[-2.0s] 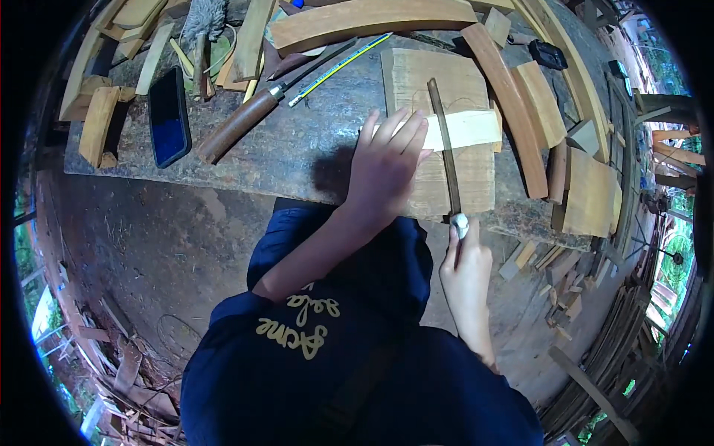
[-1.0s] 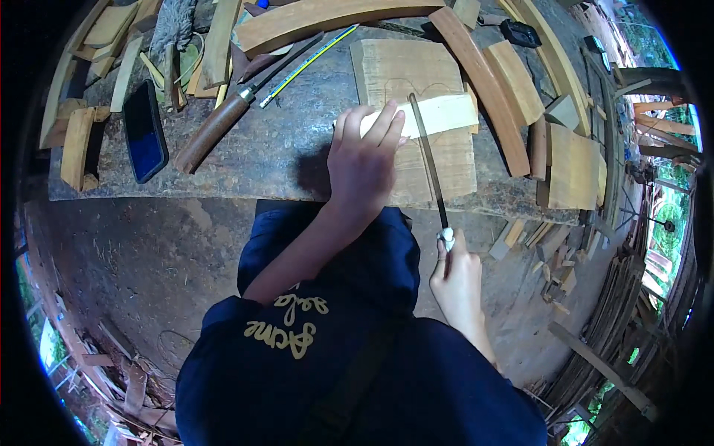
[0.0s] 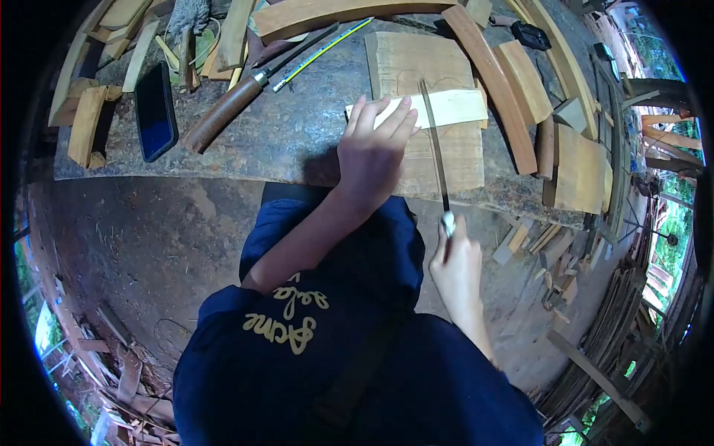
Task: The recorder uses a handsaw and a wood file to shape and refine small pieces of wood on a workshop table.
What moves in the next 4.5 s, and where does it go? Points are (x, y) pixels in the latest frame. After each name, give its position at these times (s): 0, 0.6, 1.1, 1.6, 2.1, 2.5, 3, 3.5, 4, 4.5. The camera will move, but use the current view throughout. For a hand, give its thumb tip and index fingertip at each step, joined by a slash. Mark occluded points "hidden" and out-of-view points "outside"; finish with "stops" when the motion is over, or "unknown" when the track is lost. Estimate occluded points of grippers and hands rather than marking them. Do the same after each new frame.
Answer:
hand saw blade with white wrapped handle: (442, 178) (444, 163) (441, 160) (447, 188) (442, 150) (441, 160) (445, 196) (439, 170) (511, 166) (549, 168)
pale thin wood strip: (419, 110) (420, 106) (420, 109) (420, 112) (421, 108) (419, 107) (417, 110) (424, 109) (423, 104) (406, 100)
left hand: (406, 133)/(415, 113) (406, 128)/(413, 109) (408, 130)/(414, 111) (402, 130)/(415, 112) (406, 130)/(416, 112) (406, 126)/(414, 107) (403, 127)/(413, 110) (407, 128)/(418, 110) (401, 130)/(408, 107) (350, 166)/(365, 134)
right hand: (441, 233)/(449, 221) (445, 217)/(451, 210) (443, 218)/(450, 208) (445, 231)/(450, 225) (443, 212)/(447, 203) (441, 221)/(446, 212) (444, 240)/(447, 233) (442, 222)/(446, 215) (475, 220)/(475, 213) (520, 190)/(506, 190)

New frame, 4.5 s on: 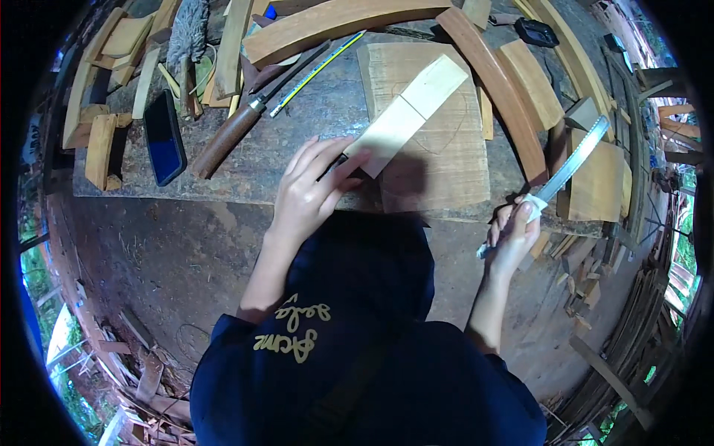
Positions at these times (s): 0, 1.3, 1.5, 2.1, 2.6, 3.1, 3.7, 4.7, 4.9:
hand saw blade with white wrapped handle: (561, 176) (555, 173) (554, 174) (460, 141) (439, 145) (436, 142) (446, 122) (439, 130) (440, 164)
pale thin wood strip: (404, 115) (380, 70) (383, 73) (411, 92) (419, 111) (408, 95) (429, 108) (426, 98) (420, 98)
left hand: (352, 185)/(363, 153) (335, 110)/(328, 100) (336, 112)/(328, 101) (378, 123)/(374, 105) (382, 129)/(382, 117) (376, 119)/(376, 111) (420, 125)/(418, 105) (396, 83)/(390, 74) (394, 85)/(388, 76)
right hand: (530, 201)/(516, 200) (531, 201)/(514, 200) (531, 202)/(514, 200) (451, 196)/(453, 191) (437, 199)/(447, 204) (435, 200)/(442, 194) (443, 175)/(454, 180) (439, 191)/(445, 198) (436, 217)/(444, 221)

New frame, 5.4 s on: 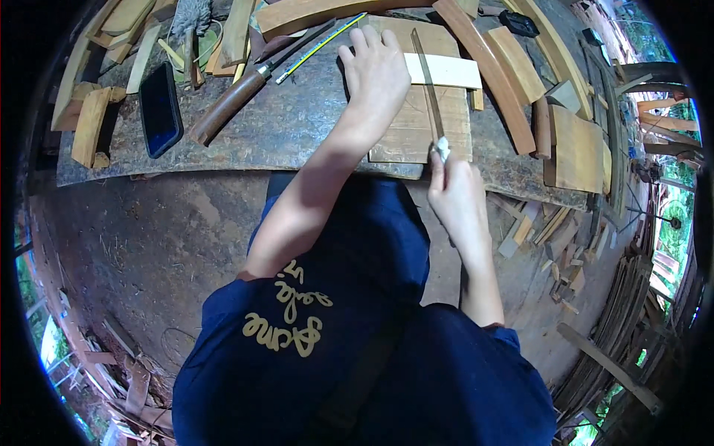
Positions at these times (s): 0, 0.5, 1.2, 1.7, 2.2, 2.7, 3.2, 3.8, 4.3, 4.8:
hand saw blade with white wrapped handle: (435, 111) (434, 142) (428, 131) (436, 137) (437, 155) (486, 127) (472, 98) (429, 112) (428, 124) (432, 116)
pale thin wood strip: (415, 68) (409, 72) (409, 70) (407, 63) (407, 67) (400, 75) (394, 78) (413, 81) (412, 81) (412, 75)
left hand: (387, 55)/(379, 48) (384, 59)/(379, 50) (384, 56)/(377, 48) (385, 54)/(377, 47) (380, 57)/(373, 51) (376, 59)/(368, 55) (372, 62)/(368, 58) (395, 54)/(385, 57) (394, 65)/(388, 64) (396, 55)/(389, 55)
right hand: (433, 163)/(437, 169) (434, 188)/(437, 195) (429, 182)/(436, 190) (437, 182)/(442, 187) (437, 182)/(423, 191) (452, 176)/(449, 166) (463, 146)/(471, 131) (429, 160)/(440, 153) (428, 174)/(438, 167) (432, 167)/(441, 157)

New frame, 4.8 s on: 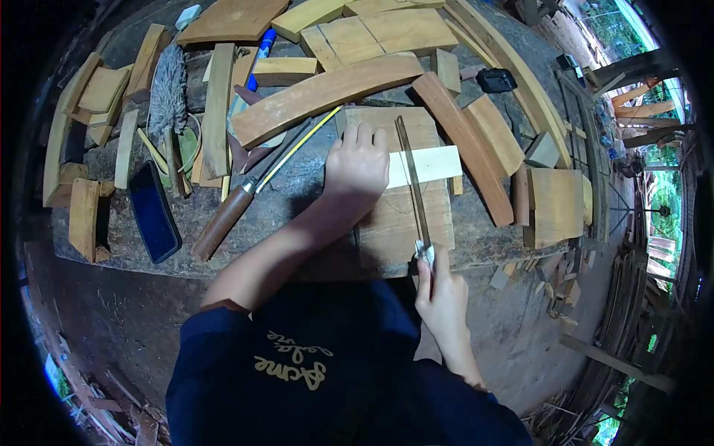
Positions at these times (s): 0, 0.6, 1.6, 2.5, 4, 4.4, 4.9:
hand saw blade with white wrapped handle: (419, 210) (417, 218) (422, 226) (413, 214) (480, 205) (410, 151) (423, 144)
pale thin wood strip: (398, 168) (398, 169) (399, 170) (405, 166) (395, 151) (361, 141) (361, 145)
left hand: (381, 148)/(375, 148) (379, 150)/(374, 150) (378, 153)/(376, 151) (373, 152)/(372, 151) (360, 135)/(355, 132) (325, 101)/(309, 119) (318, 88)/(310, 95)
right hand: (421, 262)/(429, 249) (422, 271)/(427, 254) (427, 277)/(433, 265) (416, 269)/(427, 253) (444, 249)/(459, 235) (427, 155)/(445, 134) (432, 71)/(458, 72)

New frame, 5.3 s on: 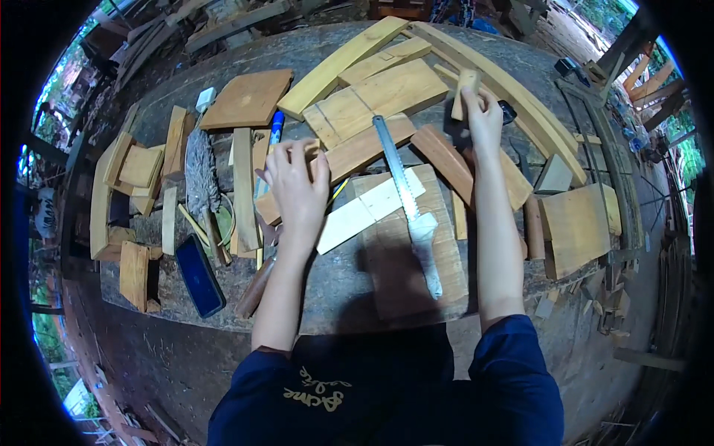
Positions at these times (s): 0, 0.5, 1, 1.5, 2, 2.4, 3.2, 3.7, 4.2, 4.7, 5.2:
hand saw blade with white wrapped handle: (411, 205) (411, 205) (411, 205) (411, 205) (411, 205) (411, 205) (438, 154) (449, 185) stops
pale thin wood strip: (370, 209) (370, 209) (370, 209) (370, 209) (370, 209) (370, 209) (370, 209) (370, 209) (370, 209) (355, 212) (347, 187)
small rectangular wood block: (464, 94) (489, 96) (509, 131) (410, 242) (424, 233) (415, 233) (445, 173) (474, 192) (440, 198) (439, 212) (433, 188)
wide yellow plank with marked lines: (375, 103) (375, 103) (375, 103) (370, 97) (377, 93) (386, 62) (382, 274) (413, 260) (422, 260) stops
left hand: (323, 156)/(312, 143) (395, 152)/(360, 121) (404, 131)/(377, 99) (357, 113)/(323, 107) (367, 106)/(327, 91) (360, 82)/(332, 60) (346, 302)/(357, 299) (388, 281)/(374, 291) (392, 252)/(368, 247) (357, 245)/(329, 212) (341, 217)/(319, 199)
right hand: (464, 90)/(468, 89) (504, 97)/(481, 84) (524, 125)/(493, 121) (418, 252)/(412, 217) (433, 236)/(425, 206) (423, 239)/(422, 206) (437, 185)/(451, 159) (477, 195)/(483, 158) (437, 212)/(426, 182) (435, 226)/(424, 198) (429, 202)/(417, 175)

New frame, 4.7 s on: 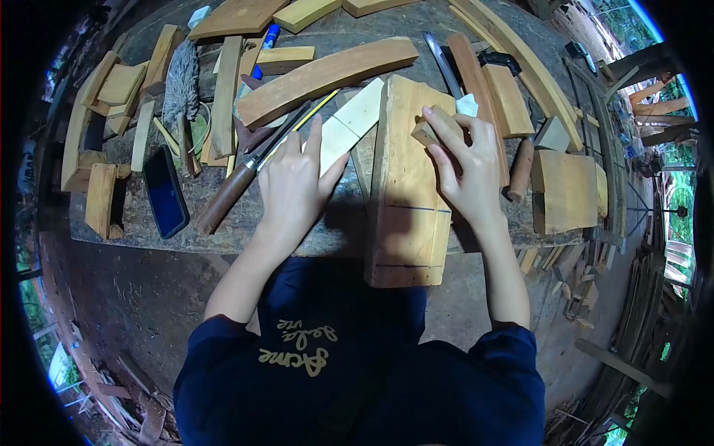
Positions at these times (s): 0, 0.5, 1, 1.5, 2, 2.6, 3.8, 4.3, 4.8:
pale thin wood strip: (344, 128) (340, 101) (346, 95) (350, 91) (345, 95) (339, 93) (354, 79) stops
small rectangular wood block: (438, 132) (434, 108) (420, 188) (421, 89) (415, 205) (413, 103) (415, 161) (420, 89) (399, 173)
left hand: (343, 158)/(317, 119) (330, 127)/(308, 106) (368, 99)/(397, 76) (378, 91)/(398, 72) (376, 97)/(397, 77) (378, 91)/(397, 68) (408, 181)/(409, 141) (414, 109)/(411, 75) (402, 183)/(398, 144)
right hand: (432, 147)/(425, 112) (427, 123)/(419, 90) (421, 198)/(405, 173) (416, 107)/(400, 80) (421, 222)/(390, 198) (411, 126)/(407, 87) (433, 152)/(442, 122) (433, 83)/(442, 62) (411, 170)/(419, 135)

